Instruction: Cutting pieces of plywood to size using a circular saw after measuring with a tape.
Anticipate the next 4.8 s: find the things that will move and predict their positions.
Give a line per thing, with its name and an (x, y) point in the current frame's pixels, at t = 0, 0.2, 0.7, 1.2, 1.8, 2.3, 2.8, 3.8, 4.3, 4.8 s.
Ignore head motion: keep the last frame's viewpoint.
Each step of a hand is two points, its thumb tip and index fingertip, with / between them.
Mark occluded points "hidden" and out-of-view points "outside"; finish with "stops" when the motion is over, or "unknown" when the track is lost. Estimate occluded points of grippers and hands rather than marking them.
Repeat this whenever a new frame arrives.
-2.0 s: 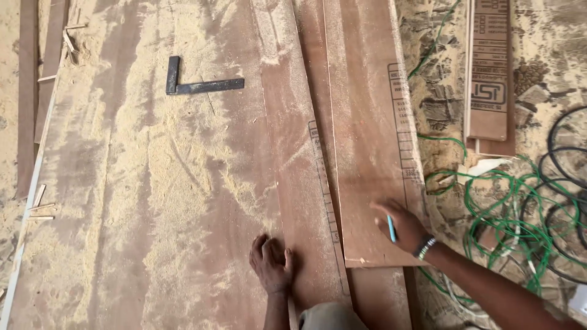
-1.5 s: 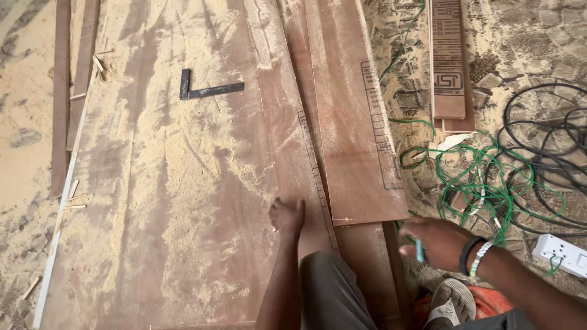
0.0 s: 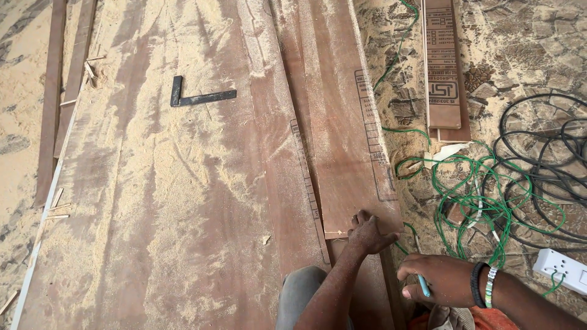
light blue pencil: (424, 285) (425, 289) (425, 292) (423, 293) (424, 294) (425, 295) (425, 290) (512, 214) hidden hidden
wide plywood board: (347, 124) (346, 123) (347, 127) (348, 126) (348, 127) (349, 128) (349, 129) (346, 133) (357, 158) (363, 151)
right hand: (406, 295)/(404, 282) (406, 297)/(405, 284) (406, 301)/(404, 287) (404, 302)/(405, 290) (403, 302)/(406, 291) (405, 303)/(404, 291) (406, 297)/(410, 288) (465, 223)/(468, 191) unknown

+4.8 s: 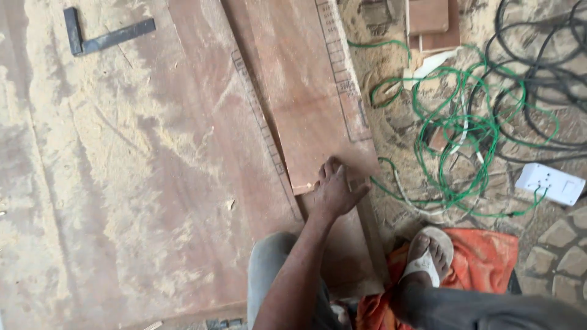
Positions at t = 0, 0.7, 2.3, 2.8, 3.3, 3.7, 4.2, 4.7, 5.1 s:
green circular saw: hidden hidden hidden hidden (387, 5) (387, 5) outside (398, 50) (423, 141)
green power cord: (463, 133) (457, 125) (489, 174) (479, 161) (470, 164) (470, 139) (459, 118) (461, 153) (481, 186)
wide plywood board: (307, 96) (308, 73) (301, 47) stops
left hand: (369, 185)/(345, 162) (367, 172)/(346, 161) (431, 99)/(435, 107) (436, 147)/(416, 147) (432, 189)/(422, 190) (323, 170)/(293, 145) (322, 190)/(280, 147) stops

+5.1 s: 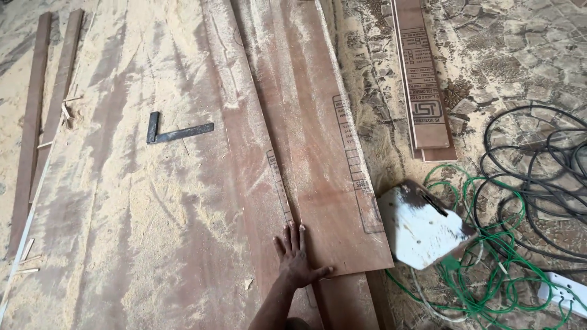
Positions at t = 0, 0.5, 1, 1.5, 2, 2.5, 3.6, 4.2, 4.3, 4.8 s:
green circular saw: (427, 229) (429, 220) (484, 243) (516, 259) (504, 252) stops
green power cord: (477, 266) (448, 232) stops
wide plywood board: (321, 142) (321, 142) (321, 142) (321, 142) (321, 142) (316, 152) (326, 177) (332, 190) (335, 195) (336, 204)
narrow plywood strip: (252, 156) (252, 156) (252, 156) (252, 156) (252, 156) (252, 156) (252, 156) (252, 156) (252, 156) (267, 232)
left hand: (334, 271)/(298, 228) (333, 269)/(298, 226) (333, 269)/(297, 225) (330, 274)/(294, 227) (330, 275)/(296, 226) (330, 276)/(296, 228) (357, 275)/(334, 227) (346, 261)/(325, 222) (319, 269)/(287, 239) (282, 294)/(275, 297)
right hand: (533, 316)/(531, 310) (437, 229)/(443, 233) (504, 251)/(507, 253) (528, 269)/(528, 267) (417, 249)/(428, 239) (367, 227)/(375, 228) (376, 247)/(391, 238) (369, 226)/(380, 223) stops

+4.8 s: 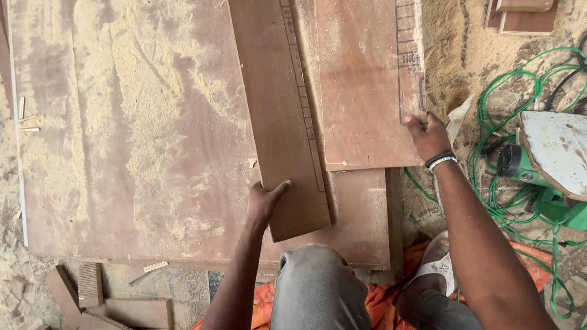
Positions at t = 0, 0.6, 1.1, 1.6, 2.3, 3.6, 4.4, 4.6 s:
wide plywood board: (371, 84) (371, 81) (375, 85) (399, 97) stops
narrow plywood strip: (277, 119) (275, 117) (272, 118) (290, 93) (322, 101) (333, 108) stops
left hand: (289, 185)/(281, 186) (289, 189)/(276, 188) (288, 192)/(275, 189) (299, 188)/(287, 189) (324, 181)/(314, 184) (323, 167)/(320, 156) stops
right hand: (404, 118)/(412, 123) (407, 119)/(413, 121) (411, 119)/(418, 121) (389, 153)/(384, 157) (355, 191)/(361, 194) (371, 175)/(374, 172) stops

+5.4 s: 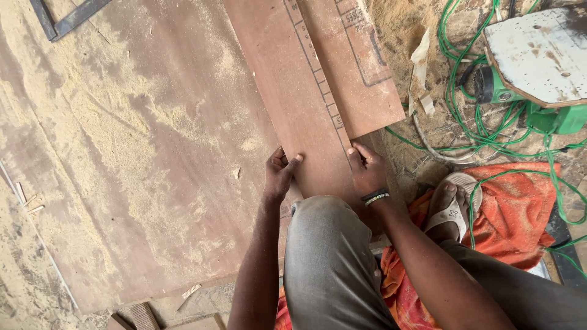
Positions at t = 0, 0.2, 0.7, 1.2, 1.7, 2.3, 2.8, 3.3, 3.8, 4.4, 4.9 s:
green circular saw: (536, 70) (536, 70) (536, 70) (536, 70) (545, 44) (413, 117) (387, 130) (382, 112) (371, 59) outside outside
left hand: (300, 156)/(296, 145) (301, 157)/(297, 147) (312, 85)/(282, 67) (314, 75)/(286, 61) (312, 75)/(286, 60) (319, 74)/(293, 59) (318, 70)/(292, 55) (317, 71)/(292, 56) (314, 73)/(293, 56) (313, 73)/(293, 56) (313, 81)/(295, 49)
right hand: (350, 150)/(354, 144) (351, 150)/(354, 143) (349, 150)/(351, 144) outside outside (523, 115)/(479, 132) (448, 160)/(422, 172) (438, 142)/(413, 156) (413, 88)/(393, 107) outside/(361, 20) outside

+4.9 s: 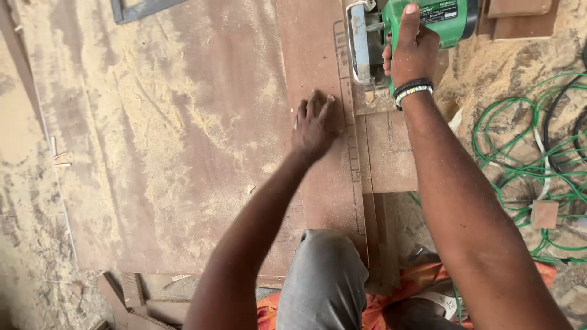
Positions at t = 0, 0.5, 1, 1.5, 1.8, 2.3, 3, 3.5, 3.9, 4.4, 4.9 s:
green circular saw: (408, 29) outside outside outside outside outside outside outside outside outside outside
left hand: (338, 128)/(329, 91) (334, 127)/(320, 43) (325, 125)/(314, 51) (327, 112)/(322, 49) (324, 104)/(321, 57) (333, 47)/(316, 7) outside outside outside outside outside
right hand: (414, 9)/(393, 42) outside/(383, 5) outside outside outside outside outside outside outside outside outside

